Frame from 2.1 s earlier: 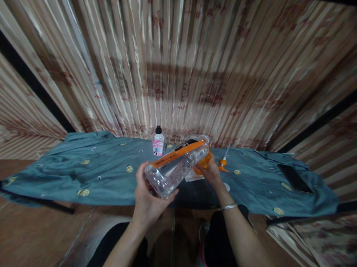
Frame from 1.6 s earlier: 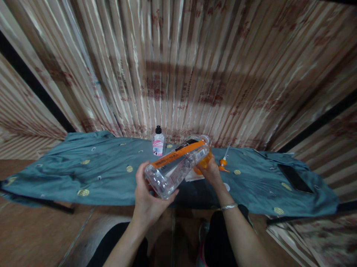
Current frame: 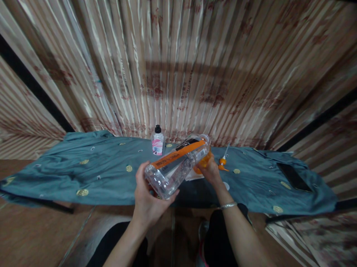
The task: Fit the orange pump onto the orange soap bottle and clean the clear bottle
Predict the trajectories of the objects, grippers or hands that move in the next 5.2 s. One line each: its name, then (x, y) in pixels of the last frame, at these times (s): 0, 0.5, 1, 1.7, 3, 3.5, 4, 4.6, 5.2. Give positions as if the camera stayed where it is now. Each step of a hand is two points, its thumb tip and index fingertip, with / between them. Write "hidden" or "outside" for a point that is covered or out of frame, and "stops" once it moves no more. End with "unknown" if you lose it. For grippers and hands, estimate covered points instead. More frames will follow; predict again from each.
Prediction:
clear plastic bottle with orange label: (177, 165) (178, 165) (178, 165) (177, 164) (173, 162) (175, 159) (168, 154) (149, 150) (137, 148)
left hand: (175, 187)/(148, 163) (176, 187)/(149, 163) (176, 188)/(150, 163) (175, 187)/(149, 163) (168, 182)/(151, 165) (164, 175)/(162, 167) (151, 169)/(163, 167) (135, 169)/(151, 169) unknown

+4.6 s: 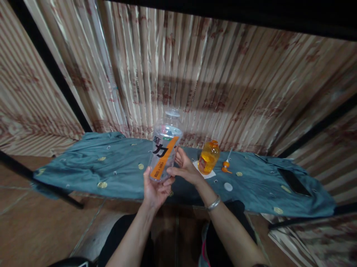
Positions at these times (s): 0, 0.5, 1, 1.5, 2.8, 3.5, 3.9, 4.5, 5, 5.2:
clear plastic bottle with orange label: (166, 148) (157, 145) (171, 152) (174, 153) (169, 139) (173, 139) (175, 141) (167, 149) (170, 156) (164, 156)
right hand: (165, 172)/(169, 143) (150, 174)/(159, 153) (158, 174)/(169, 156) (164, 170)/(173, 157) (217, 157)/(228, 149) (208, 153)/(213, 148) (208, 155)/(212, 149) (205, 154)/(223, 139) (163, 161)/(168, 154) (158, 163)/(166, 152)

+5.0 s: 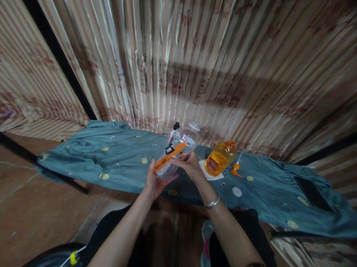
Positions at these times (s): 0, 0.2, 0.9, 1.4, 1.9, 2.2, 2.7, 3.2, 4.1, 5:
clear plastic bottle with orange label: (176, 153) (170, 152) (163, 154) (160, 152) stops
orange pump with tube: (236, 167) (236, 167) (236, 167) (236, 167) (236, 167) (236, 167) (236, 167) (236, 167) (239, 162) outside
left hand: (155, 159)/(167, 158) (143, 155)/(147, 154) (136, 154)/(130, 150) (193, 184)/(187, 161) (207, 170)/(193, 153) (215, 172)/(200, 155) (215, 173)/(200, 156) (219, 172)/(203, 155) unknown
right hand: (168, 159)/(174, 150) (162, 160)/(172, 148) (162, 167)/(176, 147) (228, 163)/(223, 159) (249, 171)/(244, 171) (246, 181)/(241, 178) (234, 191)/(233, 179) (232, 185)/(230, 181) (241, 164)/(236, 160) outside

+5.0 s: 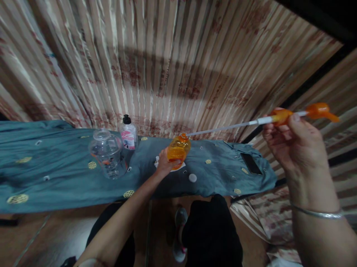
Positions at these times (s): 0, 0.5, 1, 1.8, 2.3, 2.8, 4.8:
orange pump with tube: (281, 116) (272, 111) (198, 122) (185, 133) stops
right hand: (286, 112)/(279, 115) (276, 106)/(269, 110) (197, 122)/(198, 123) (182, 139)/(183, 137) (182, 141)/(182, 140) (179, 140)/(182, 138) (179, 138)/(182, 135)

